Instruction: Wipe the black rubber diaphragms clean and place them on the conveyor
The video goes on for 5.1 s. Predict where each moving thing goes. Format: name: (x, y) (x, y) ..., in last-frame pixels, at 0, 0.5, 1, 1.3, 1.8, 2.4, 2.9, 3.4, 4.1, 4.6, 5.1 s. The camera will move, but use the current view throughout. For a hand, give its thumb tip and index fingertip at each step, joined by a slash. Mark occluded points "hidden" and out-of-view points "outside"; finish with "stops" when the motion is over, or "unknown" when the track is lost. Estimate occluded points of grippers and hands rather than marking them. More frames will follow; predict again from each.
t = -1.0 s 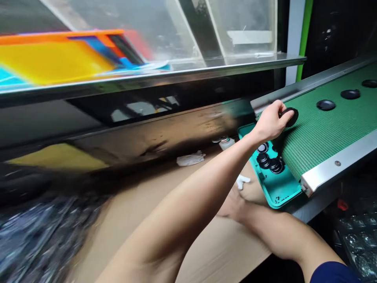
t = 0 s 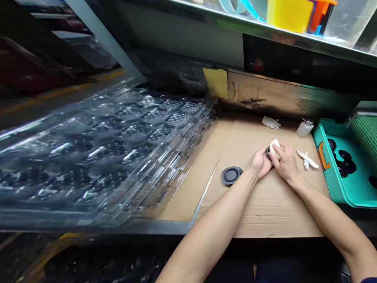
white half-round sponge: (274, 147) (281, 148) (287, 148) (294, 150) (282, 157) (282, 157) (283, 148) (282, 150) (286, 149) (293, 152) (289, 154)
black rubber diaphragm: (269, 152) (271, 153) (273, 156) (274, 158) (270, 155) (273, 158) (274, 157) (272, 157) (274, 156) (272, 155) (271, 153)
right hand: (270, 157)/(270, 148) (274, 158)/(273, 152) (274, 159)/(273, 152) (283, 153)/(285, 145) (277, 158)/(278, 154) (280, 156)/(277, 153) (276, 153)/(280, 147) (277, 153)/(283, 144) (276, 154)/(284, 145) (290, 150)/(293, 146) (287, 152)/(288, 150)

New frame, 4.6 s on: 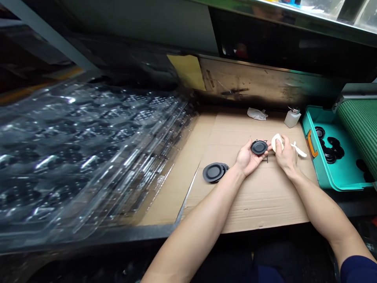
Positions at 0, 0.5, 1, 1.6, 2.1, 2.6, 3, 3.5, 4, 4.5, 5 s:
white half-round sponge: (276, 142) (275, 145) (271, 157) (282, 163) stops
small twisted white cloth: (299, 150) (299, 150) (299, 150) (297, 113) (298, 109) (272, 133) (266, 147) (268, 149) hidden hidden hidden
black rubber diaphragm: (259, 147) (259, 145) (254, 145) (271, 155) (270, 154) (261, 148) (261, 151) (265, 155) (263, 155) (263, 154) (265, 156)
left hand: (252, 139)/(264, 140) (251, 140)/(265, 138) (245, 135)/(263, 139) (267, 140)/(275, 149) (266, 139)/(277, 148) (254, 137)/(266, 140) (259, 138)/(267, 150) (263, 142)/(269, 158) (260, 141)/(267, 156) (261, 141)/(267, 157) (265, 144)/(268, 160)
right hand: (278, 140)/(282, 136) (276, 142)/(277, 140) (274, 144)/(275, 149) (298, 115)/(298, 114) (301, 110)/(298, 109) (274, 132)/(275, 131) (268, 146)/(266, 146) (268, 149)/(267, 149) stops

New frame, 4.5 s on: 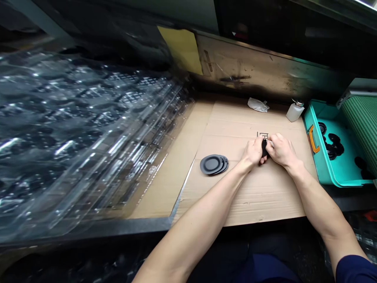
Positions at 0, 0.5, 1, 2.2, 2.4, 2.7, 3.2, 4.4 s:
black rubber diaphragm: (265, 148) (267, 150) (257, 139) (269, 143) (271, 142) (248, 122) (236, 119) (221, 163)
left hand: (263, 135)/(269, 151) (268, 137)/(270, 154) (252, 135)/(266, 135) (279, 150)/(265, 126) (279, 150)/(272, 135) (251, 120)/(250, 121) (243, 117)/(238, 113) (230, 169)/(229, 157)
right hand: (268, 142)/(267, 141) (269, 143)/(267, 142) (289, 133)/(287, 134) (287, 135)/(286, 137) stops

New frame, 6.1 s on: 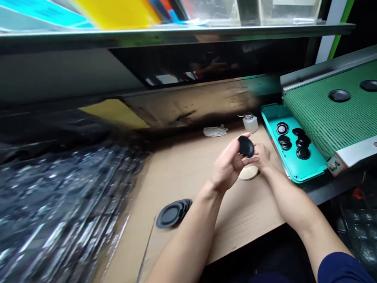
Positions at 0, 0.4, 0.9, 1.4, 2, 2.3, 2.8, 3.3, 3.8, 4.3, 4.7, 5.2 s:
white half-round sponge: (248, 172) (245, 172) (212, 162) (223, 158) (221, 159) (220, 167) (217, 165) (226, 162) (231, 166) (221, 161) (221, 162) (225, 156)
black rubber diaphragm: (246, 146) (204, 162) (213, 161) (217, 160) (219, 162) (225, 159) (222, 159) (222, 161) (223, 161) (222, 164) (220, 165) (223, 162)
left hand: (243, 139)/(252, 136) (195, 161)/(207, 151) (197, 151)/(215, 153) (211, 153)/(220, 151) (215, 155)/(224, 152) (216, 155)/(228, 151) (214, 155)/(225, 153) (212, 156)/(220, 152) (214, 155)/(222, 154) stops
right hand: (248, 149)/(249, 148) (241, 169)/(241, 159) (213, 170)/(216, 157) (222, 163)/(224, 154) (221, 163)/(224, 153) (218, 167)/(220, 156) (219, 167)/(220, 157) (226, 161)/(228, 155) (229, 164)/(230, 163) (224, 160)/(226, 154) (222, 160)/(228, 153) (225, 157)/(230, 143)

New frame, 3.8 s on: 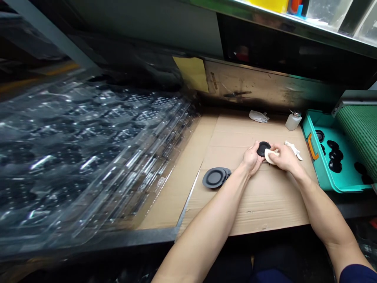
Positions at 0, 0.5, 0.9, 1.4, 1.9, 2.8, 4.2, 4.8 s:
white half-round sponge: (270, 156) (267, 148) (263, 149) (268, 145) (266, 147) (278, 144) (282, 145) (270, 161)
right hand: (269, 154)/(269, 153) (267, 149)/(267, 144) (263, 148)/(267, 143) (266, 145)/(272, 135) (263, 148)/(273, 135) (279, 141)/(282, 139) (280, 140)/(280, 138) (266, 154)/(266, 155)

